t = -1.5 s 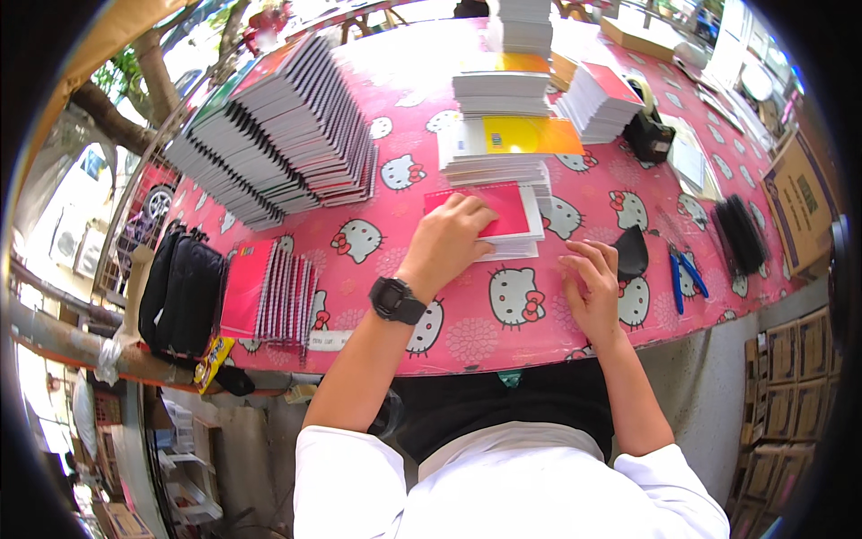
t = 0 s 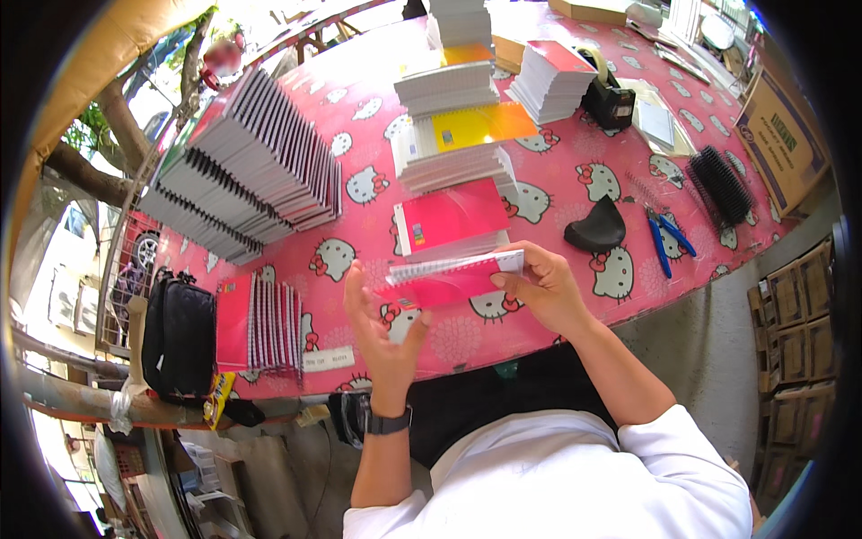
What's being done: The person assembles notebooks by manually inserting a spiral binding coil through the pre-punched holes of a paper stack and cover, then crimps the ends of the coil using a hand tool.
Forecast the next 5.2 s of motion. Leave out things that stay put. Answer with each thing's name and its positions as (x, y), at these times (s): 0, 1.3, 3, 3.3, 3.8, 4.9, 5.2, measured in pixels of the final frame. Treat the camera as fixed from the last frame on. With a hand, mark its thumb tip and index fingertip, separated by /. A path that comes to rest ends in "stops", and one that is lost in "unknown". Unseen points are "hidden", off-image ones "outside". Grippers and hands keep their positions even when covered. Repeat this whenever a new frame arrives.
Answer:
pink-covered notebook: (451, 279) (475, 291) (470, 297) (478, 308) (480, 312) (478, 324) (478, 324)
black curved rubber pad: (597, 228) (597, 228) (572, 248) (552, 298) (533, 305) (483, 302) (480, 290)
black spiral coil: hidden (559, 274) (563, 303) (555, 316) (546, 325) (513, 321) (503, 320)
left hand: (430, 309)/(378, 269) (495, 292)/(495, 279) (530, 307)/(522, 293) (507, 320)/(494, 307) (509, 323)/(494, 289) (491, 319)/(452, 304) (487, 317)/(450, 301)
right hand: (496, 276)/(491, 259) (551, 282)/(539, 265) (573, 273)/(569, 236) (574, 308)/(537, 291) (552, 309)/(526, 297) (514, 296)/(485, 293) (490, 302)/(483, 274)

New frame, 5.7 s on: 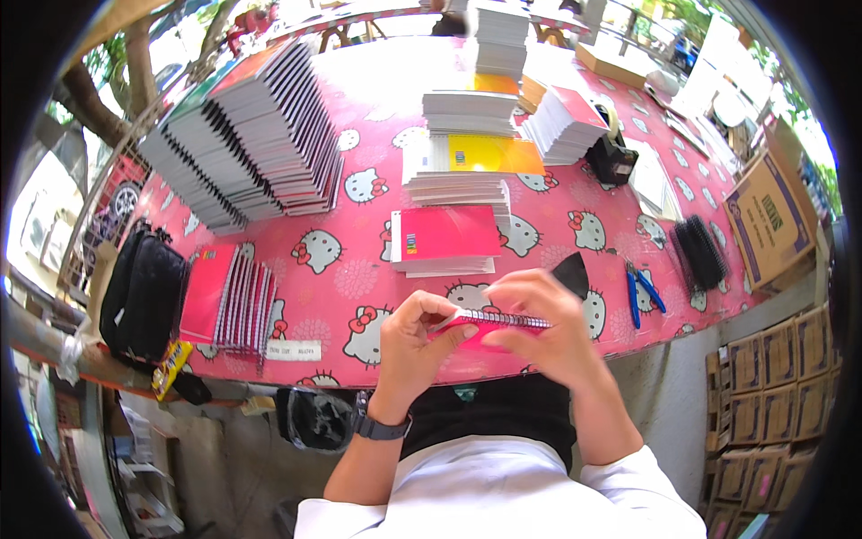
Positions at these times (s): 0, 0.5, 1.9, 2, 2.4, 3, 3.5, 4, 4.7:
pink-covered notebook: (480, 330) (456, 346) (202, 287) stops
pink-covered notebook: (448, 232) (448, 232) (452, 231) (453, 229) (457, 227) (454, 225) (430, 203) (446, 318) (467, 317)
black spiral coil: (501, 319) (479, 339) (224, 291) stops
left hand: (472, 330)/(454, 313) (471, 345)/(455, 334) (444, 265)/(446, 234) (440, 260)/(445, 233) (440, 257)/(440, 237) (442, 248)/(442, 235) (401, 230)/(411, 208) (431, 319)/(398, 277) (452, 325)/(472, 309)
right hand: (487, 339)/(492, 295) (462, 352)/(476, 325) (552, 279)/(552, 262) (553, 280)/(551, 266) (553, 281)/(551, 267) (550, 282)/(545, 267) (507, 269)/(495, 254) (475, 304)/(476, 288) (661, 251)/(666, 247)

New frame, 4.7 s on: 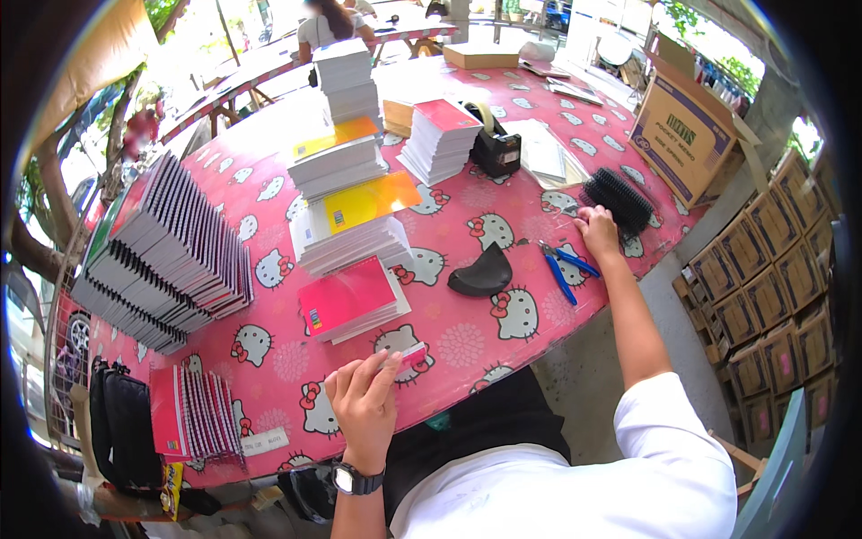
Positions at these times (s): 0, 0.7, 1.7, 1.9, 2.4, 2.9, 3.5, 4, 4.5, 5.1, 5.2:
pink-covered notebook: (391, 365) (388, 363) (383, 372) (390, 386) (387, 383) (396, 386) (397, 384) (392, 384) (411, 386) (414, 378) (414, 379)
black curved rubber pad: (482, 274) (482, 274) (474, 279) (482, 275) (461, 350) (450, 336) (447, 345) (435, 342) (438, 342) (419, 352) (423, 341)
black spiral coil: hidden (462, 338) (466, 352) (474, 371) (464, 372) (477, 373) (478, 372) (451, 370) (462, 374) (445, 369) (442, 368)
left hand: (384, 375)/(395, 355) (396, 369)/(407, 358) (446, 367)/(433, 360) (445, 372)/(433, 368) (421, 383)/(403, 376) (421, 384)/(405, 379) (419, 386)/(404, 373) (398, 378)/(343, 350) (410, 383)/(375, 379) (409, 378)/(378, 370) (409, 380)/(378, 371)
right hand: (577, 216)/(582, 209) (459, 346)/(445, 337) (474, 301)/(475, 256) (477, 302)/(492, 254) (491, 365)/(460, 346) (477, 347)/(447, 332) (459, 350)/(441, 345) (450, 342)/(431, 347) (451, 351)/(436, 341) (434, 352)/(415, 349) (432, 352)/(414, 348)

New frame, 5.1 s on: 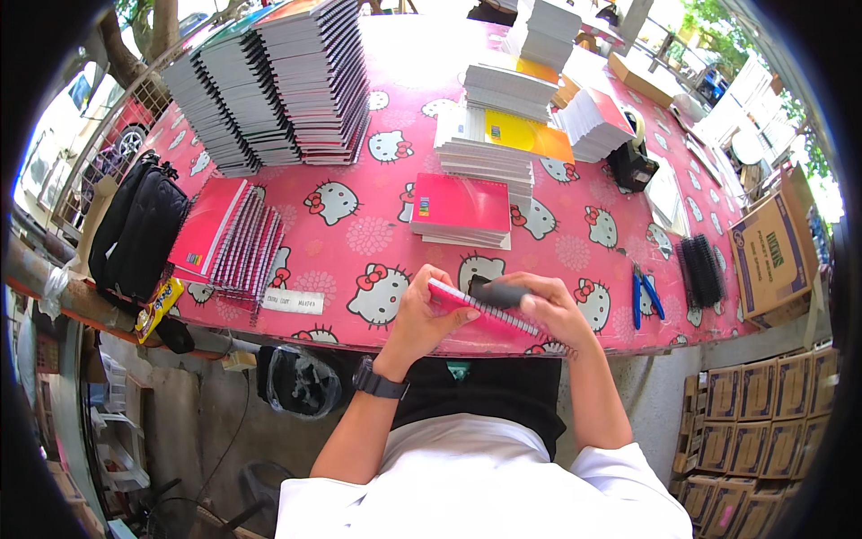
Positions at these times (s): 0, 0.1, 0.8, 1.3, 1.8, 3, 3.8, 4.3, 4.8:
pink-covered notebook: (478, 314) (478, 316) (478, 317) (495, 312) (468, 335) (303, 225) (212, 236) (201, 225) (204, 222)
black curved rubber pad: (500, 292) (510, 283) (501, 285) (551, 278) (574, 264) stops
black spiral coil: (512, 321) (509, 318) (502, 316) (498, 299) (479, 330) (299, 187) (230, 233) (217, 231) (225, 226)
left hand: (473, 312)/(449, 289) (472, 314)/(448, 291) (476, 313)/(451, 292) (470, 308)/(462, 294) (472, 335)/(477, 316) (254, 232)/(236, 213) (249, 191)/(243, 159) (232, 218)/(185, 149) (462, 239)/(468, 208)
right hand: (525, 296)/(498, 287) (525, 295)/(500, 284) (537, 293)/(495, 281) (541, 302)/(549, 272) (454, 365)/(468, 275) (529, 290)/(562, 227) (547, 289)/(562, 256) (559, 274)/(586, 240) (577, 265)/(589, 248)

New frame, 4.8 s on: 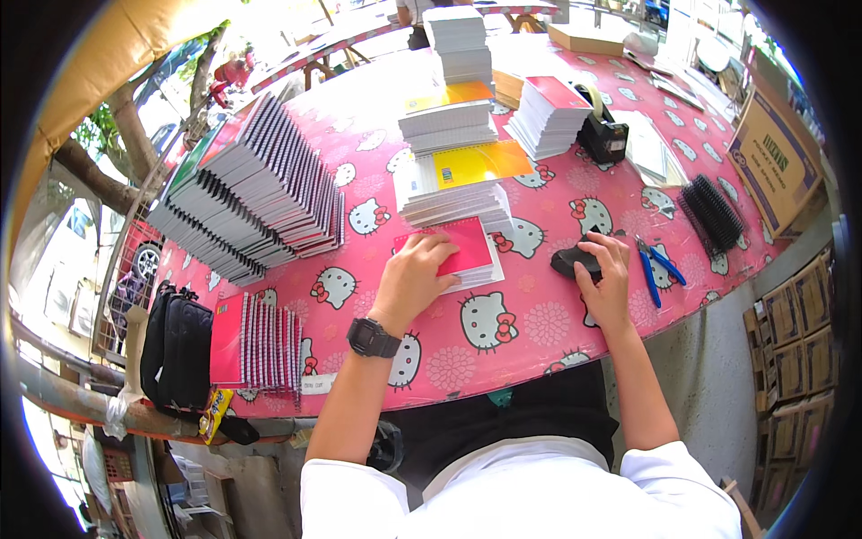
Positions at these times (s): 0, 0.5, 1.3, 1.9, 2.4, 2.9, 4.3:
pink-covered notebook: (447, 249) (450, 246) (447, 241) (449, 241) (450, 243) (401, 222) (467, 335)
left hand: (459, 283)/(454, 252) (453, 276)/(451, 249) (450, 270)/(449, 249) (448, 269)/(449, 248) (448, 261)/(448, 245) (387, 254)/(389, 228) (470, 343)/(487, 319)
right hand: (578, 266)/(584, 246) (581, 268)/(585, 250) (581, 268)/(583, 251) (583, 268)/(583, 251) (495, 285)/(481, 254) (490, 285)/(481, 259) (685, 225)/(694, 216)

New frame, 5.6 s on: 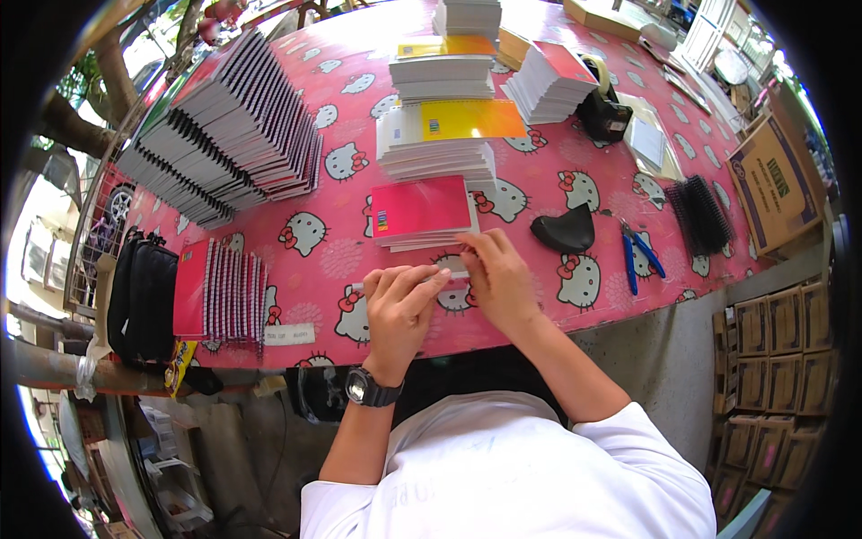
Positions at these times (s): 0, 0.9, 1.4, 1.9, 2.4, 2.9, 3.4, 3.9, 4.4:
pink-covered notebook: (418, 279) (414, 288) (415, 291) (414, 276) (441, 313) (443, 312) (450, 320) (452, 325) (462, 314)
black curved rubber pad: (566, 229) (566, 229) (566, 229) (556, 228) (525, 307) (504, 318) (486, 302) (480, 318) (538, 260)
black spiral coil: (465, 252) (491, 284) (508, 298) (503, 286) (519, 337) (509, 335) (505, 338) (482, 335) (477, 310)
left hand: (439, 288)/(446, 273) (434, 296)/(448, 278) (469, 298)/(463, 284) (466, 294)/(456, 276) (468, 329)/(462, 316) (470, 327)/(453, 275) (452, 328)/(421, 301) (452, 329)/(427, 307) (456, 314)/(433, 297)
right hand: (467, 257)/(463, 240) (486, 294)/(471, 268) (520, 254)/(527, 210) (541, 244)/(560, 219) (543, 332)/(513, 317) (508, 330)/(487, 309) (497, 324)/(478, 300) (487, 333)/(465, 314) (529, 285)/(538, 251)

